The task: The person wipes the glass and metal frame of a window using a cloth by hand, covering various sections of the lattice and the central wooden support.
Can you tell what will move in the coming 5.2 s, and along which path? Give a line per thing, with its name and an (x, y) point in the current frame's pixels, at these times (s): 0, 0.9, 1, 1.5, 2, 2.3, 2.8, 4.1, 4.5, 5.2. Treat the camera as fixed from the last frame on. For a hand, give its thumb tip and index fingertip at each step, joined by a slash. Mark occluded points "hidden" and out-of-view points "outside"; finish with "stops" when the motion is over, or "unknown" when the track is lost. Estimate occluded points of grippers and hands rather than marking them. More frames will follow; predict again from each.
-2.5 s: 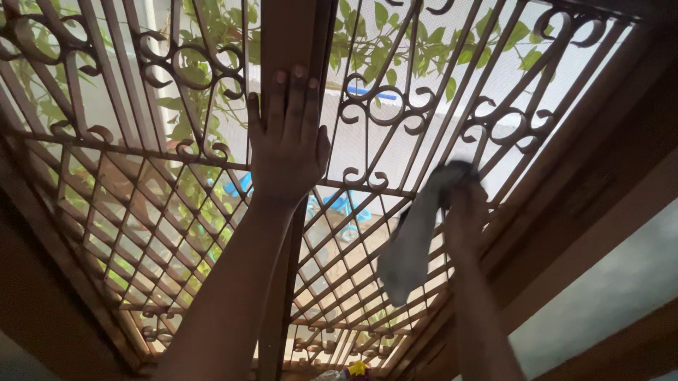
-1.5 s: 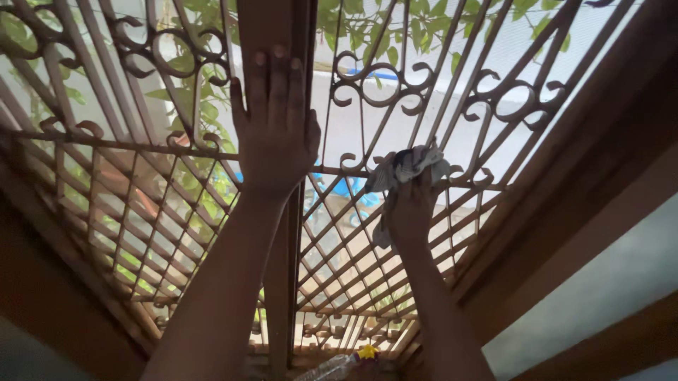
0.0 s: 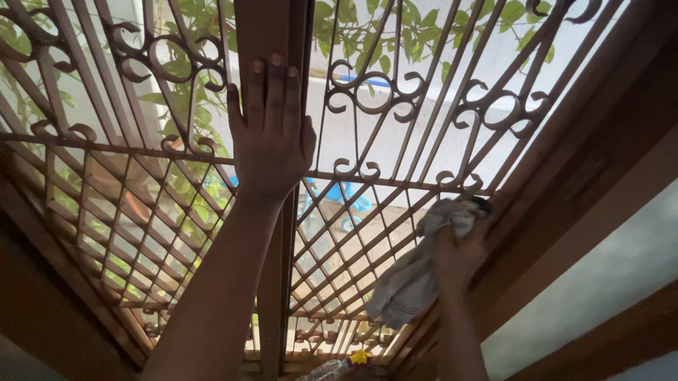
light grey cleaning cloth: (424, 254) (456, 218) (466, 222) (469, 143) (461, 166) (441, 160) (494, 129) (509, 87) (489, 118) (450, 80)
left hand: (302, 114)/(290, 67) (297, 110)/(283, 64) (297, 109)/(282, 64) (294, 111)/(278, 62) (292, 110)/(276, 60) (289, 108)/(273, 59) (285, 108)/(269, 60) (281, 109)/(264, 58) (283, 110)/(266, 61) (278, 111)/(261, 63)
right hand: (444, 222)/(465, 206) (466, 210)/(475, 191) (484, 205)/(484, 182) (454, 150)/(479, 119) (494, 123)/(507, 109) (475, 124)/(480, 108) (490, 115)/(525, 82) (487, 111)/(487, 96) (529, 49)/(547, 21) (436, 81)/(434, 34)

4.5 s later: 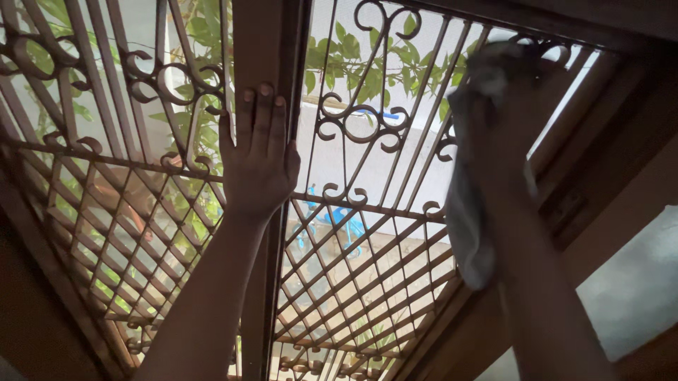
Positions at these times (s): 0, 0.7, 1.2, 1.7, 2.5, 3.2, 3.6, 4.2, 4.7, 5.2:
light grey cleaning cloth: (475, 153) (441, 118) (436, 83) (445, 50) (558, 142) (535, 149) (482, 237) (494, 242) (514, 191) (462, 296)
left hand: (289, 139)/(276, 96) (284, 139)/(272, 98) (287, 139)/(278, 95) (287, 141)/(276, 101) (286, 145)/(272, 103) (294, 145)/(281, 104) (297, 150)/(282, 106) (290, 147)/(277, 108) (289, 149)/(278, 110) (295, 149)/(285, 112)
right hand: (509, 94)/(524, 72) (428, 117)/(426, 78) (399, 118)/(383, 88) (454, 71)/(445, 55) (586, 131)/(602, 101) (520, 136)/(552, 101) (472, 242)/(484, 215) (482, 246)/(477, 228) (502, 200)/(504, 175) (443, 310)/(445, 302)

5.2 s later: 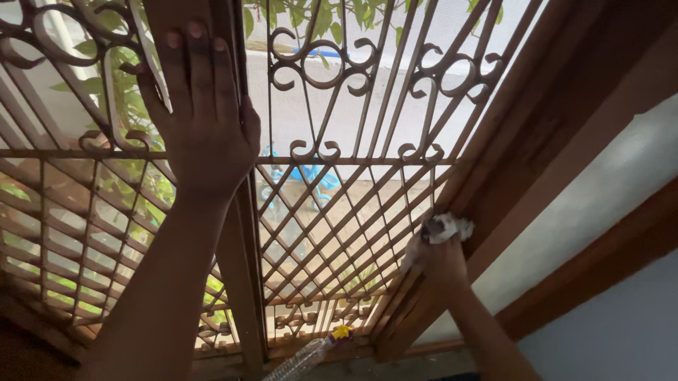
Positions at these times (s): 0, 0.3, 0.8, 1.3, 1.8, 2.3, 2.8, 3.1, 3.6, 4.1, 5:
light grey cleaning cloth: (440, 233) (395, 257) (415, 183) (387, 206) (455, 162) (411, 213) (407, 193) (397, 208) (363, 230) (377, 192) (302, 234)
left hand: (240, 92)/(217, 41) (255, 111)/(254, 72) (365, 178)/(353, 135) (360, 191)/(341, 151) (359, 192)/(341, 151) (357, 195)/(338, 151) (361, 192)/(341, 149) (361, 194)/(341, 152) (333, 187)/(338, 155) (293, 225)/(285, 182) (267, 231)/(275, 194)
right hand: (422, 249)/(424, 240) (423, 233)/(428, 227) (422, 168)/(439, 135) (412, 159)/(409, 148) (457, 153)/(483, 124) (422, 173)/(429, 164) (413, 187)/(423, 190) (399, 197)/(412, 173) (372, 199)/(386, 180) (362, 181)/(370, 163) (320, 188)/(330, 159)

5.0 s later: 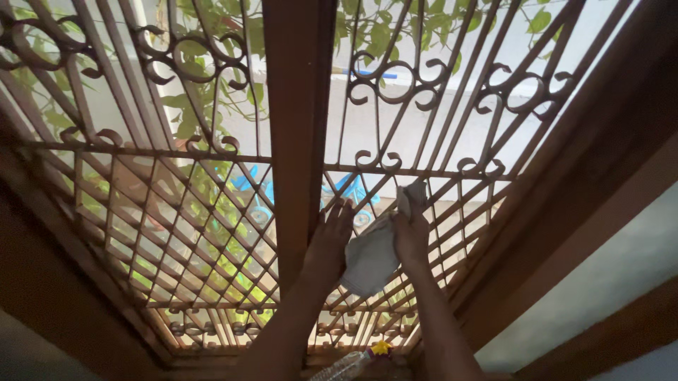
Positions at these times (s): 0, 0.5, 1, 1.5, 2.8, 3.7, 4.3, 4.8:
light grey cleaning cloth: (376, 249) (363, 230) (345, 220) (347, 256) (354, 251) (365, 254) (374, 275) (364, 264)
left hand: (338, 245)/(348, 211) (340, 256)/(342, 227) (325, 262)/(326, 226) (326, 269)/(330, 238) (330, 267)/(325, 246) (325, 288)/(321, 272) (333, 292)/(332, 277) (339, 291)/(332, 280)
right hand: (395, 206)/(404, 180) (363, 203)/(371, 178) (330, 204)/(338, 170) (332, 225)/(359, 190) (364, 236)/(377, 222) (375, 239)/(372, 217) (402, 231)/(408, 220) (377, 221)/(379, 219)

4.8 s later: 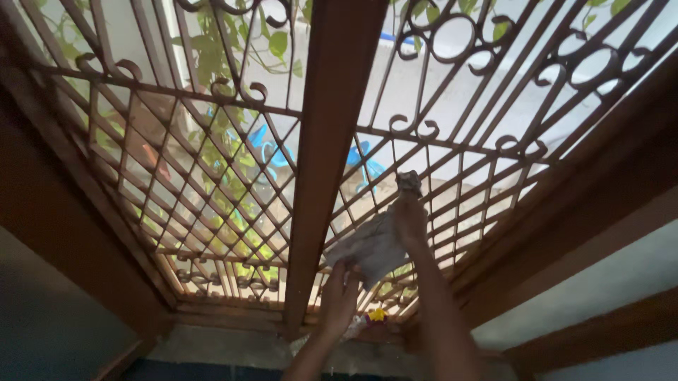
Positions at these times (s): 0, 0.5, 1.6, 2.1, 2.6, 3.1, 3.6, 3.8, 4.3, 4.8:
light grey cleaning cloth: (379, 241) (425, 207) (375, 276) (384, 272) (353, 278) (279, 285) (387, 259) (363, 292) (378, 260) (385, 269)
left hand: (356, 266)/(349, 253) (374, 261)/(372, 254) (357, 212)/(359, 184) (349, 220)/(355, 185) (346, 216)/(353, 183) (346, 222)/(349, 183) (370, 237)/(363, 215) (380, 239)/(374, 212) (375, 238)/(374, 209) (369, 245)/(373, 209)
right hand: (399, 201)/(401, 199) (410, 200)/(413, 189) (385, 231)/(392, 211) (382, 263)/(389, 243) (366, 246)/(375, 221) (344, 238)/(355, 216) (376, 235)/(381, 224) (359, 258)/(364, 245) (373, 255)/(382, 229) (401, 233)/(409, 210)

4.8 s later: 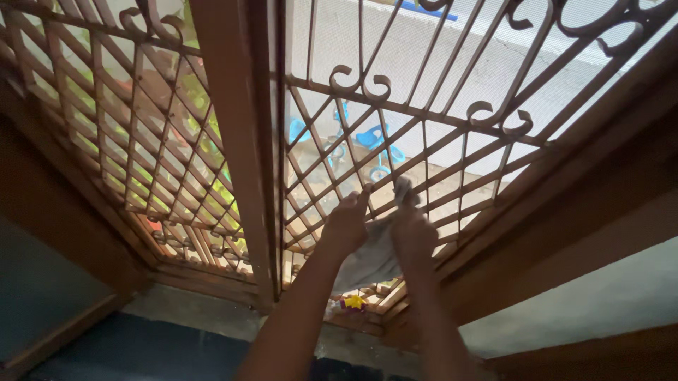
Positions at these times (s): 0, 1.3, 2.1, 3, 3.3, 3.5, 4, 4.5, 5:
light grey cleaning cloth: (376, 249) (377, 234) (351, 265) (362, 252) (359, 272) (367, 260) (369, 237) (332, 246) (331, 229)
left hand: (360, 221)/(369, 182) (359, 211)/(366, 183) (356, 210)/(362, 186) (354, 214)/(361, 181) (342, 190)/(361, 166) (336, 159)/(348, 136) (319, 140)/(316, 121) (320, 144)/(318, 126) (318, 144)/(316, 130)
right hand: (400, 212)/(412, 188) (381, 240)/(384, 226) (346, 263)/(367, 245) (332, 238)/(345, 226) (369, 262)/(381, 255) (373, 242)/(387, 234) (356, 230)/(368, 237) (328, 244)/(334, 242) (327, 217)/(332, 221)

